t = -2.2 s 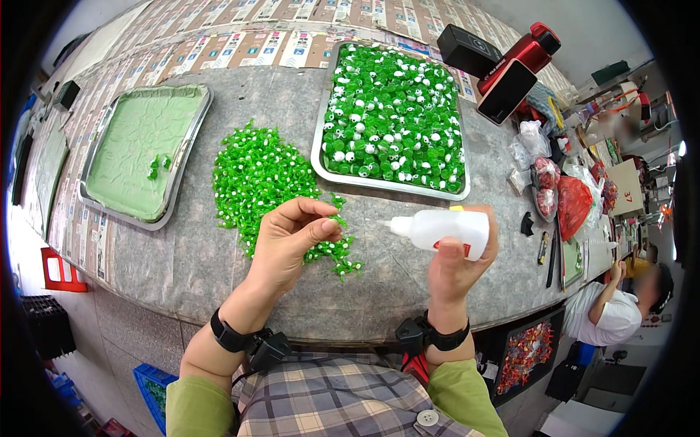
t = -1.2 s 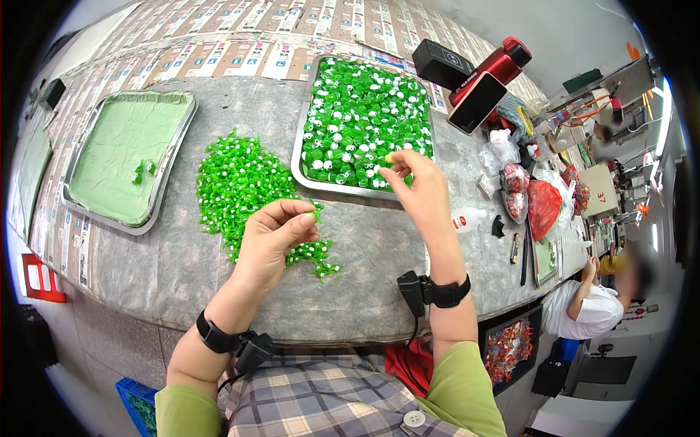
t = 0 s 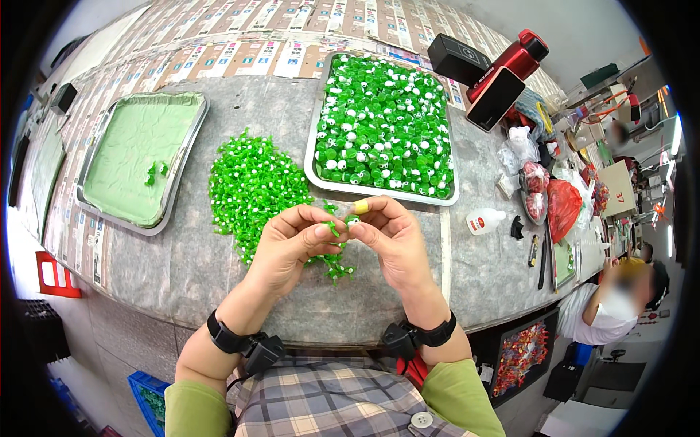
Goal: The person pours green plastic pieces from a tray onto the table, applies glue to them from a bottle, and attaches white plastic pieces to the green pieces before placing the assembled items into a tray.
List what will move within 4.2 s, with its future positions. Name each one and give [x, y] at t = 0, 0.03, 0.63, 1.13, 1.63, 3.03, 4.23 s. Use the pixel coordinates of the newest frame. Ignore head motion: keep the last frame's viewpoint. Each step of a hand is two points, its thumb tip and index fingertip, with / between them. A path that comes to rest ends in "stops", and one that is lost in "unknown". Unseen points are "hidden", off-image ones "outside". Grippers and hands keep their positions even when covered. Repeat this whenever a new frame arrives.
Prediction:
white glue bottle with red label: [485, 221] [485, 221] [485, 221] [485, 221] [485, 221] [485, 221] [444, 213]
small green plastic body piece: [332, 228] [333, 228] [334, 227] [335, 233] [331, 236] [143, 169] [143, 169]
white and green plastic head piece: [352, 220] [353, 220] [347, 226] [345, 233] [338, 235] [152, 165] [152, 165]
left hand: [322, 226]/[330, 219] [323, 226]/[330, 220] [325, 227]/[328, 219] [335, 241]/[332, 231] [330, 235]/[326, 229] [341, 231]/[351, 220] [330, 229]/[335, 222]
right hand: [359, 226]/[358, 210] [357, 227]/[356, 210] [359, 233]/[358, 215] [356, 237]/[349, 221] [350, 228]/[342, 218] [360, 237]/[363, 229] [437, 225]/[459, 199]

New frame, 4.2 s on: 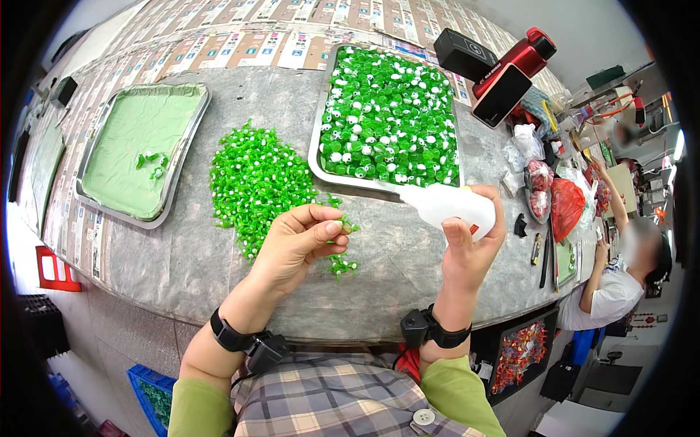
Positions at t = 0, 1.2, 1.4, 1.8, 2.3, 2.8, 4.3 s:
white glue bottle with red label: [452, 209] [438, 228] [437, 228] [438, 232] [463, 220] [484, 212] [483, 216]
right hand: [444, 221]/[466, 195] [436, 236]/[455, 210] [431, 237]/[452, 212] [447, 240]/[449, 216] [469, 223]/[480, 205] [478, 213]/[488, 201] [360, 237]/[363, 220]

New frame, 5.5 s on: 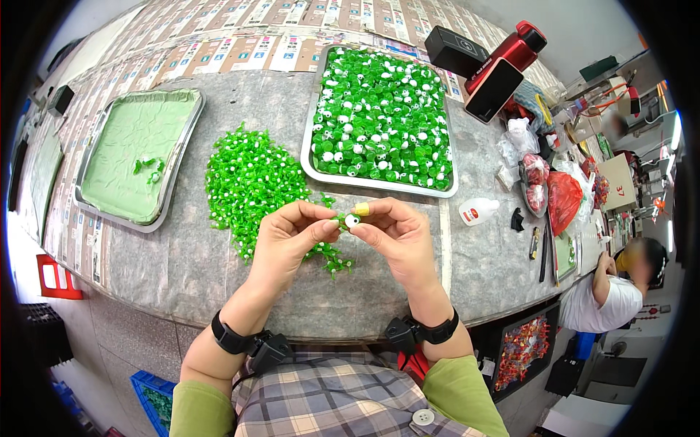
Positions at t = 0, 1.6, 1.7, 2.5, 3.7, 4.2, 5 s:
white glue bottle with red label: [477, 211] [477, 211] [477, 211] [477, 211] [447, 206] [421, 231] [423, 229]
small green plastic body piece: [340, 221] [141, 168] [147, 167] [158, 151] stops
white and green plastic head piece: [352, 220] [150, 165] [152, 162] stops
left hand: [330, 222]/[332, 215] [150, 172]/[145, 169] [149, 172]/[142, 168] [330, 219]/[339, 228] [324, 222]/[330, 214] [326, 221]/[327, 219] [325, 221]/[327, 220]
right hand: [359, 230]/[359, 208] [349, 227]/[358, 219] [350, 227]/[358, 219] [356, 236]/[358, 231] [446, 224]/[459, 194] [412, 245]/[436, 214] [412, 243]/[437, 212]

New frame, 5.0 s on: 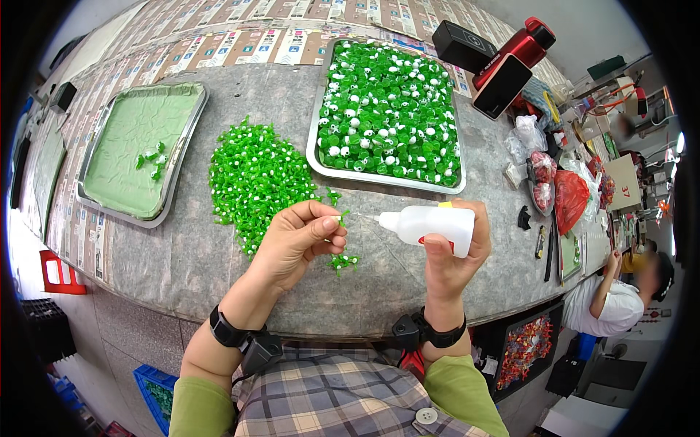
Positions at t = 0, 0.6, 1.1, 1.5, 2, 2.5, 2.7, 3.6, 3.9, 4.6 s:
white glue bottle with red label: [431, 227] [430, 234] [496, 185] [487, 208] stops
white and green plastic head piece: hidden hidden hidden hidden [399, 172] [358, 219] [361, 220] [357, 226] [358, 231] [353, 224]
left hand: [331, 217]/[333, 216] [329, 218]/[329, 209] [325, 218]/[327, 208] [329, 215]/[332, 207] [330, 213]/[332, 205] [332, 217]/[336, 211] [334, 220]/[337, 214] [341, 229]/[341, 220] [343, 238]/[341, 228] [339, 227]/[335, 221]
right hand: [419, 241]/[445, 210] [416, 247]/[444, 216] [491, 191]/[500, 177] [488, 205]/[504, 192] [397, 178]/[410, 170] [370, 227]/[366, 205] [370, 230]/[368, 209] [366, 230]/[361, 213] [367, 232]/[356, 215] [364, 221]/[351, 210]

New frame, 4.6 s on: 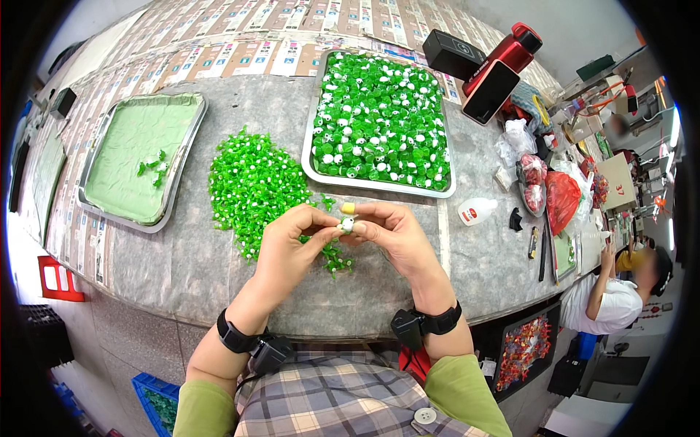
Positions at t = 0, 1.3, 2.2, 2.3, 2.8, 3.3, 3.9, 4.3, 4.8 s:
white glue bottle with red label: [476, 211] [476, 211] [476, 211] [476, 211] [485, 200] [425, 221] [407, 226] [415, 223] [416, 226]
small green plastic body piece: [340, 226] [165, 171] stops
white and green plastic head piece: [348, 225] [159, 167] stops
small green plastic body piece: hidden [313, 206] [325, 218] stops
left hand: [335, 230]/[331, 225] [309, 209]/[308, 207] [321, 214]/[327, 209] [320, 213]/[327, 209] [322, 219]/[334, 210] [318, 220]/[322, 218] unknown
right hand: [358, 224]/[346, 214] [343, 215]/[344, 207] [518, 205]/[519, 198] [514, 206]/[518, 199] [476, 202]/[479, 189] [422, 242]/[449, 203] [391, 241]/[423, 212] [405, 236]/[434, 210] [412, 236]/[437, 213]

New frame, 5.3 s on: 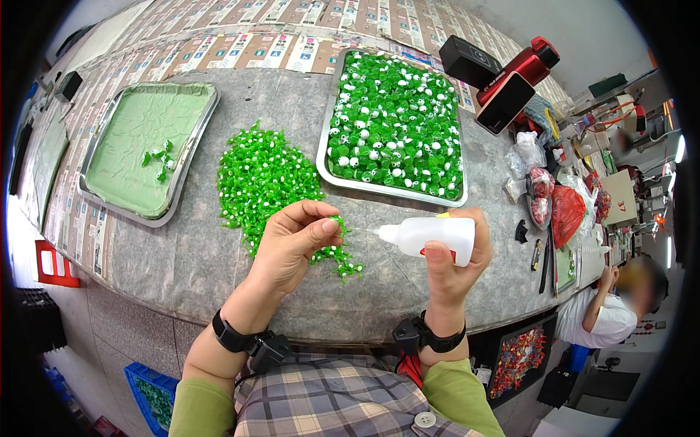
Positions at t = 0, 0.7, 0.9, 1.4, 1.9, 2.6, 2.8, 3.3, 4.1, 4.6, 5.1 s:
white glue bottle with red label: [431, 238] [488, 226] stops
small green plastic body piece: [341, 225] [340, 225] [342, 225] [337, 228] [350, 236] [350, 227] [352, 228] [353, 234] [217, 161] [156, 179] [156, 179]
white and green plastic head piece: hidden hidden hidden [400, 171] [361, 231] [371, 227] [365, 229] [363, 234] [224, 156] [162, 172] [162, 172]
small green plastic body piece: hidden hidden hidden hidden hidden hidden hidden [356, 269] [356, 269] [373, 265] [361, 263]
right hand: [420, 245]/[444, 222] [488, 224]/[503, 212] [496, 204]/[511, 193] [399, 184]/[403, 168] [365, 241]/[362, 220] [372, 235]/[371, 216] [369, 237]/[371, 217] [368, 238]/[360, 217] [373, 250]/[376, 236] [377, 265]/[381, 255] [373, 266]/[375, 258]

